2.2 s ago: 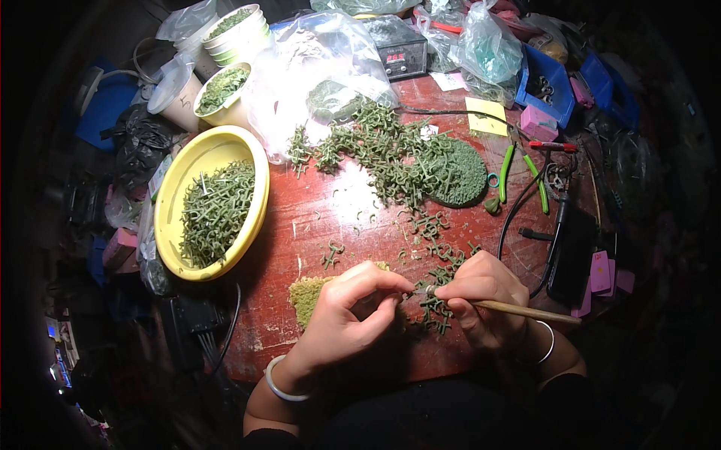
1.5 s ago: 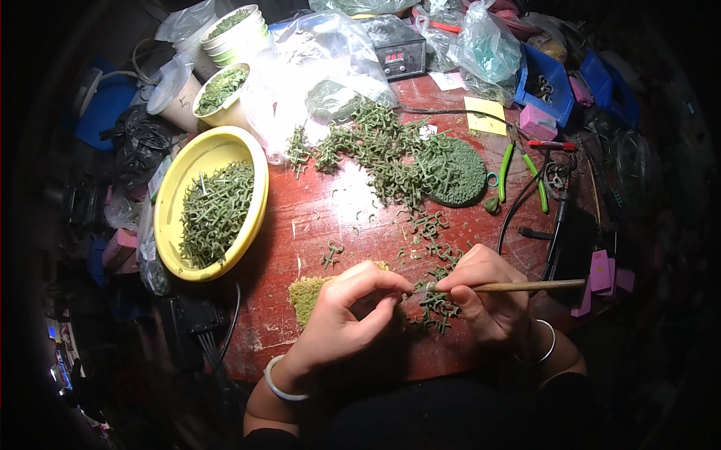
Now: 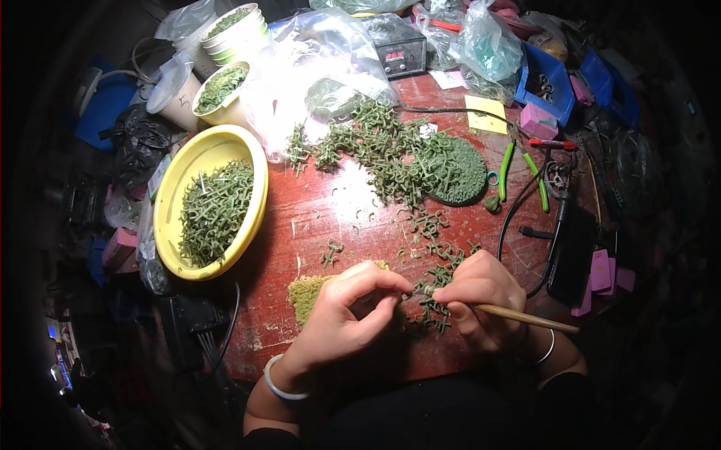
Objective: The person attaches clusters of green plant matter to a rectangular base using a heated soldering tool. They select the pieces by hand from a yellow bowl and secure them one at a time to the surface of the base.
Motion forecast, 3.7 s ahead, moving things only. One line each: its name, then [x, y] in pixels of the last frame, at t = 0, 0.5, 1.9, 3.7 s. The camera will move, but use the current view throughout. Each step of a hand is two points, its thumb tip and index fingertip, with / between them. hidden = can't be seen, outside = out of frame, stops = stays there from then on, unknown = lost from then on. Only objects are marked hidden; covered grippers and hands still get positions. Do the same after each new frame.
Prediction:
wooden-handled craft knife: [496, 310] [495, 315] [488, 322] [486, 323]
right hand: [446, 306]/[440, 292] [439, 307]/[438, 294] [434, 314]/[435, 298] [430, 317]/[437, 300]

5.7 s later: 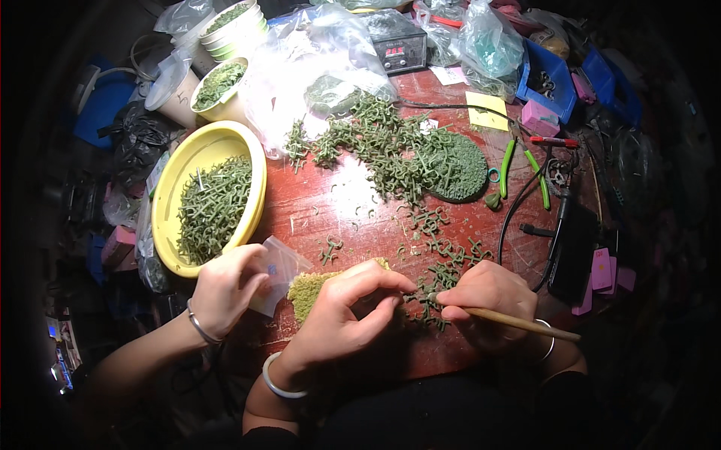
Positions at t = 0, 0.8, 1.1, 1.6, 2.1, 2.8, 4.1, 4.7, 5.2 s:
wooden-handled craft knife: [496, 317] [497, 313] [496, 311] [504, 306] [503, 311] [488, 321] [498, 314] [475, 324] [494, 293]
small green sprig: hidden [408, 297] [408, 297] [408, 297] [408, 289] [406, 291] [404, 290] [400, 283] [399, 283]
right hand: [433, 311]/[442, 296] [437, 312]/[445, 297] [433, 309]/[442, 296] [439, 307]/[445, 291] [438, 312]/[445, 299] [426, 317]/[435, 301] [432, 323]/[442, 304] [425, 320]/[424, 297] [453, 274]/[447, 253]

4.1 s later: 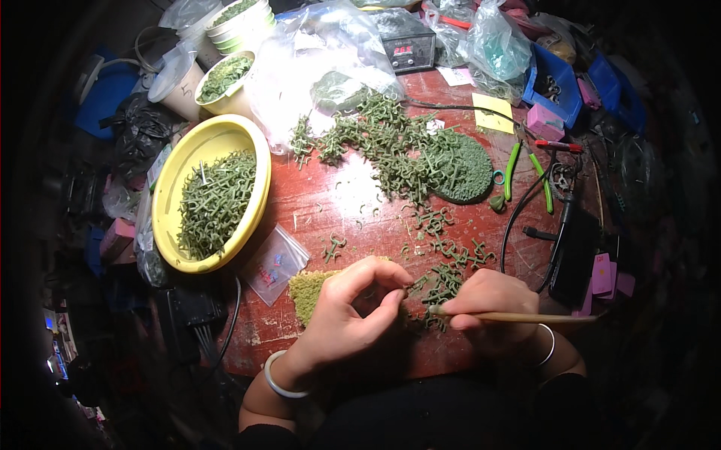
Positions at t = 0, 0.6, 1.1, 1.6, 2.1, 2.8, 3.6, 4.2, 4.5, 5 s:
wooden-handled craft knife: [504, 316] [480, 325] [500, 295] [476, 284] [501, 268] [504, 264] [458, 290] [455, 300] [453, 302] [471, 314]
small green sprig: hidden hidden hidden hidden hidden hidden [406, 280] [413, 293] [410, 290] [397, 283]
left hand: [399, 295]/[405, 279] [398, 291]/[394, 269] [398, 292]/[395, 272] [402, 300]/[400, 283] [404, 302]/[403, 262] [402, 301]/[409, 273] [398, 293]/[397, 265] [416, 313]/[415, 282] [412, 299]/[414, 276] [393, 290]/[395, 270]
right hand: [438, 324]/[448, 305] [430, 320]/[431, 297] [459, 274]/[455, 253] [439, 279]/[434, 253] [465, 267]/[451, 245] [477, 266]/[455, 259] [423, 305]/[432, 271] [423, 303]/[430, 283] [421, 305]/[430, 283] [462, 338]/[439, 284]

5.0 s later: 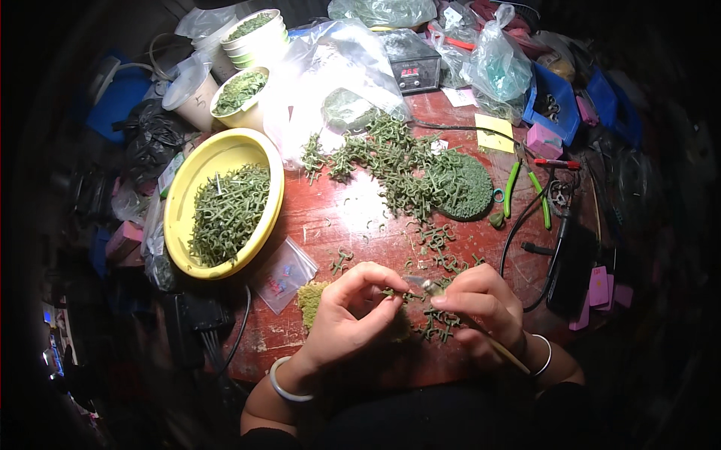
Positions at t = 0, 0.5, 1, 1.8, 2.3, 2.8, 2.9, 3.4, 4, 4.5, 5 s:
wooden-handled craft knife: [469, 322] [480, 334] [480, 339] [476, 346] [474, 348] [472, 347] [473, 346] [473, 347] [471, 347] [472, 343] [482, 323]
right hand: [460, 344]/[440, 294] [438, 323]/[436, 306] [440, 327]/[439, 309] [436, 329]/[434, 315] [437, 327]/[434, 320] [436, 326]/[435, 316] [436, 327]/[435, 317] [434, 330]/[435, 315] [435, 328]/[434, 318] [436, 325]/[435, 315] [445, 307]/[443, 289]

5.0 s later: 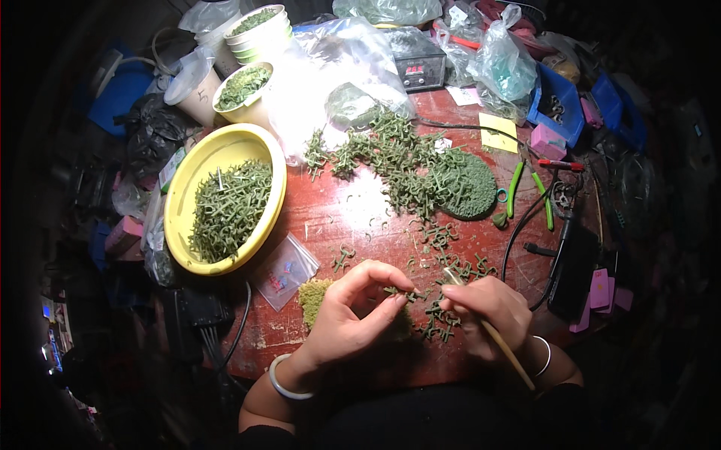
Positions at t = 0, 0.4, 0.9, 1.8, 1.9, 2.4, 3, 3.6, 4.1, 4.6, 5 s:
wooden-handled craft knife: [484, 323] [457, 318] [465, 314] [483, 325] [472, 323] [485, 335] [490, 339] [492, 338] [520, 281] [460, 266] [459, 266]
small green sprig: [403, 294] [411, 301] [416, 297] [412, 298] [412, 296] [411, 294] [412, 294] [409, 298] [354, 271] [335, 297] [322, 290]
left hand: [400, 301]/[404, 281] [402, 306]/[414, 291] [420, 322]/[423, 275] [411, 307]/[418, 292] [409, 305]/[416, 291] [411, 303]/[415, 290] [408, 300]/[414, 288] [409, 305]/[417, 291] [348, 276]/[356, 269] [337, 262]/[336, 274] [321, 258]/[323, 265]
right hand: [447, 306]/[446, 288] [429, 308]/[435, 292] [435, 302]/[440, 294] [471, 337]/[454, 279] [449, 334]/[449, 291] [451, 323]/[453, 308] [453, 320]/[457, 308] [450, 331]/[450, 315] [485, 267]/[482, 251] [445, 267]/[447, 250] [446, 268]/[447, 256]

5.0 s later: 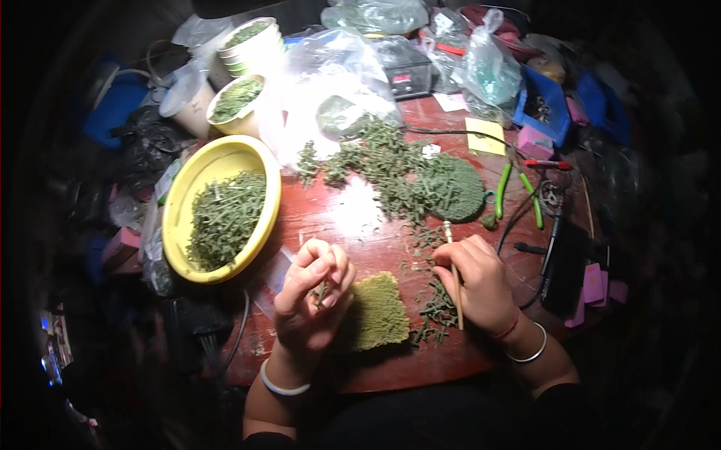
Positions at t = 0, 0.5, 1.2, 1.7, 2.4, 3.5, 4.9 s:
wooden-handled craft knife: [454, 268] [455, 275] [470, 273] [473, 273] [477, 273] [468, 340] [535, 263]
black soldering iron: [554, 231] [554, 231] [554, 231] [554, 231] [554, 231] [554, 231] [516, 230]
small green sprig: [321, 292] [175, 242] hidden hidden hidden hidden hidden
small green sprig: hidden hidden hidden hidden hidden [418, 322] [354, 323]
left hand: [319, 261]/[321, 268] [126, 233]/[139, 219] [360, 247]/[366, 236] [354, 220]/[352, 212] [349, 276]/[351, 274] [408, 338]/[409, 308] [345, 330]/[353, 329]

